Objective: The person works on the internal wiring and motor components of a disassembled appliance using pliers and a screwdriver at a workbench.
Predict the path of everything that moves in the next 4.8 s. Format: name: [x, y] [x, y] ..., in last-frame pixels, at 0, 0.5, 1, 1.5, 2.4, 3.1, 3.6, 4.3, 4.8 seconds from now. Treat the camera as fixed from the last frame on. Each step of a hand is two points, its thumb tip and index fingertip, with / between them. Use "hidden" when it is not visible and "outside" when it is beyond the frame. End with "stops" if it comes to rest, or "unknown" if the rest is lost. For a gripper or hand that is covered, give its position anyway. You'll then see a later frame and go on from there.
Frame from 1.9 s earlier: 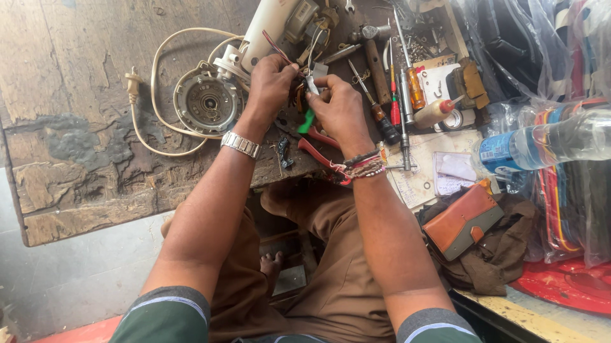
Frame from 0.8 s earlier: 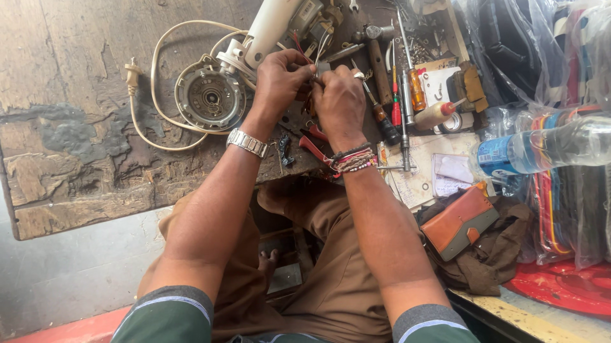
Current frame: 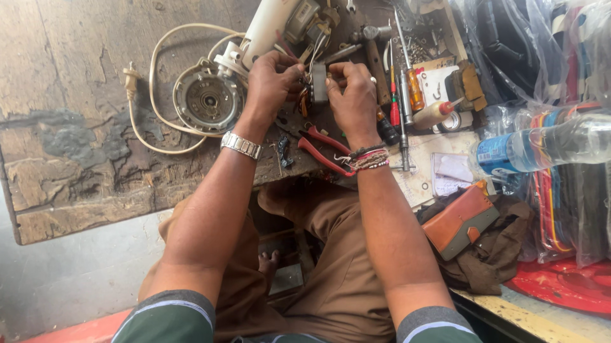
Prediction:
left hand: [301, 64]/[299, 66] [303, 82]/[305, 84] [305, 86]/[303, 83] [303, 90]/[304, 80] [314, 92]/[304, 84] [292, 79]/[288, 82] [307, 90]/[307, 96] [302, 92]/[305, 97] [311, 93]/[313, 100]
right hand: [328, 81]/[333, 71] [325, 85]/[331, 76] [324, 83]/[332, 74] [323, 81]/[332, 74] [324, 85]/[333, 71] [322, 80]/[333, 74] [313, 92]/[318, 87] [310, 89]/[315, 86] [318, 89]/[322, 87]

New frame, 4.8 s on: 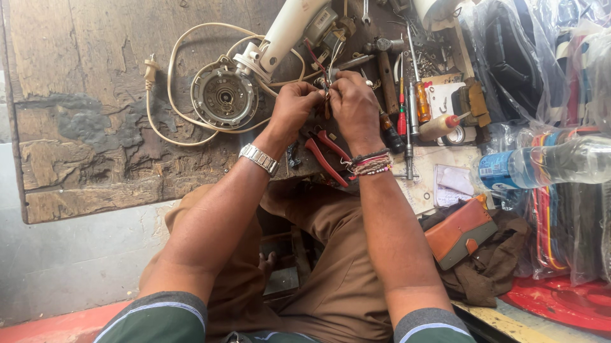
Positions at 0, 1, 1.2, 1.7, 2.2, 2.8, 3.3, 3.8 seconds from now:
green-handled utility knife: hidden hidden hidden [358, 128] [355, 130] [349, 122] [330, 128] [339, 121]
left hand: [323, 92]/[325, 99] [315, 101]/[310, 89] [313, 93]/[308, 84] [309, 86]/[309, 83] [319, 72]/[312, 70] [313, 71]/[306, 77] [310, 72]/[304, 78] [319, 78]/[331, 70]
right hand: [331, 89]/[335, 87] [333, 91]/[338, 82] [333, 92]/[336, 83] [358, 84]/[361, 77] [357, 118]/[362, 105] [347, 89]/[348, 85] [330, 91]/[332, 84] [338, 88]/[339, 85]

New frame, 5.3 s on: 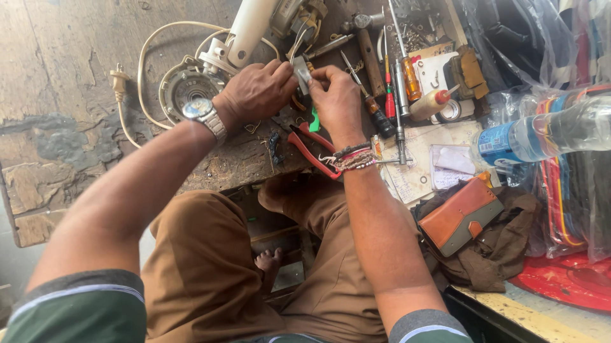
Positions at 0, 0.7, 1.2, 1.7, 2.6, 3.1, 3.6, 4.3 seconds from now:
green-handled utility knife: [314, 118] [302, 128] [299, 128] [299, 127] [332, 116] hidden hidden [317, 133]
left hand: [287, 89]/[292, 76] [291, 92]/[291, 82] [290, 92]/[292, 80] [288, 92]/[292, 77] [288, 83]/[288, 81] [293, 87]/[290, 81] [286, 80]/[278, 77] [288, 82]/[283, 84]
right hand: [311, 79]/[314, 76] [299, 92]/[303, 85] [300, 93]/[302, 86] [299, 92]/[300, 81] [329, 85]/[336, 80] [302, 96]/[320, 55] [297, 96]/[316, 56] [300, 101]/[316, 63]

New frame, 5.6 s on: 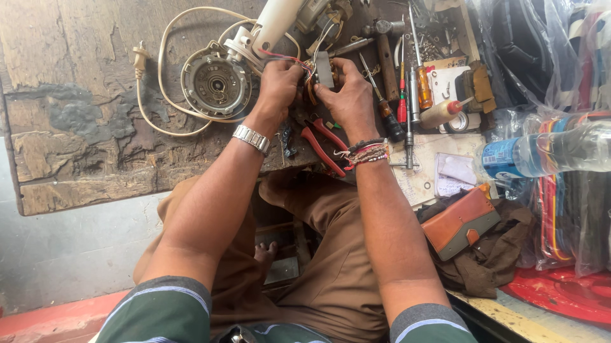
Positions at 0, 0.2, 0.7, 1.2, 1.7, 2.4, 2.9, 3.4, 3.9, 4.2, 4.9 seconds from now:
motor stator with copper coils and wires: [321, 74] [323, 73] [338, 76] [331, 84] [324, 72] [320, 72] [321, 72] [320, 72] [322, 75] [323, 77] [338, 80]
left hand: [298, 68]/[303, 75] [299, 55]/[298, 64] [335, 97]/[322, 77] [321, 85]/[322, 81] [320, 105]/[324, 93] [316, 102]/[334, 94] [317, 102]/[331, 96] [318, 108]/[333, 96] [309, 80]/[310, 71] [312, 76]/[309, 66] [334, 83]/[330, 80]
right hand: [318, 87]/[335, 62] [320, 86]/[336, 62] [348, 80]/[354, 66] [337, 84]/[328, 78] [342, 73]/[347, 60] [341, 74]/[343, 70] [346, 68]/[351, 66] [345, 69]/[350, 67] [332, 88]/[336, 102] [336, 89]/[342, 94] [338, 89]/[341, 94]

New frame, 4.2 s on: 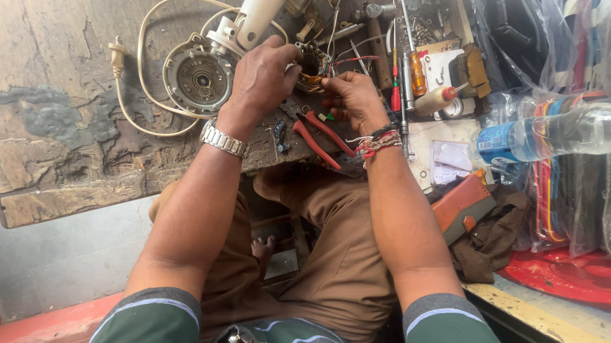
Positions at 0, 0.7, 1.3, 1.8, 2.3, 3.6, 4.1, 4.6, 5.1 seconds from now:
motor stator with copper coils and wires: [310, 69] [325, 71] [328, 70] [321, 68] [318, 68] stops
left hand: [298, 68]/[295, 57] [322, 74]/[318, 72] [324, 60]/[318, 61] [316, 40]/[311, 39] [312, 71]/[309, 61] [304, 42]/[300, 33] [318, 65]/[315, 51] [309, 59]/[310, 49] [310, 58]/[305, 54]
right hand: [324, 80]/[330, 85] [326, 80]/[329, 85] [327, 81]/[327, 83] [326, 80]/[327, 83] [337, 65]/[341, 63] [332, 70]/[333, 71] [323, 68]/[322, 60] [314, 69]/[312, 68] [324, 77]/[327, 81]

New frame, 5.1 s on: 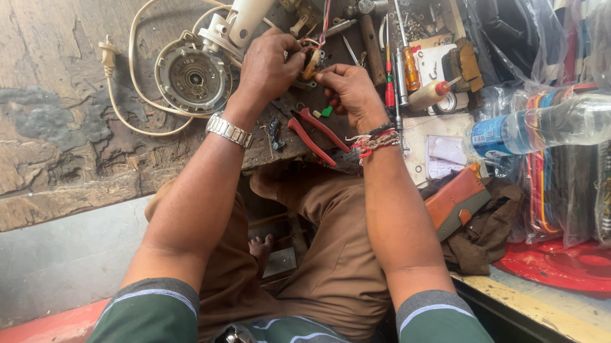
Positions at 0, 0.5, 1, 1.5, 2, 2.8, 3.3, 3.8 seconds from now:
left hand: [302, 56]/[297, 52] [308, 59]/[303, 55] [300, 45]/[293, 39] [311, 45]/[307, 30] [311, 45]/[308, 39] [306, 33]/[301, 32] [312, 42]/[308, 38] [303, 30]/[299, 30]
right hand: [316, 75]/[319, 78] [317, 63]/[316, 69] [324, 65]/[327, 74] [324, 69]/[322, 73] [320, 59]/[318, 62] [327, 66]/[326, 69] [317, 48]/[316, 50] [346, 64]/[344, 68]

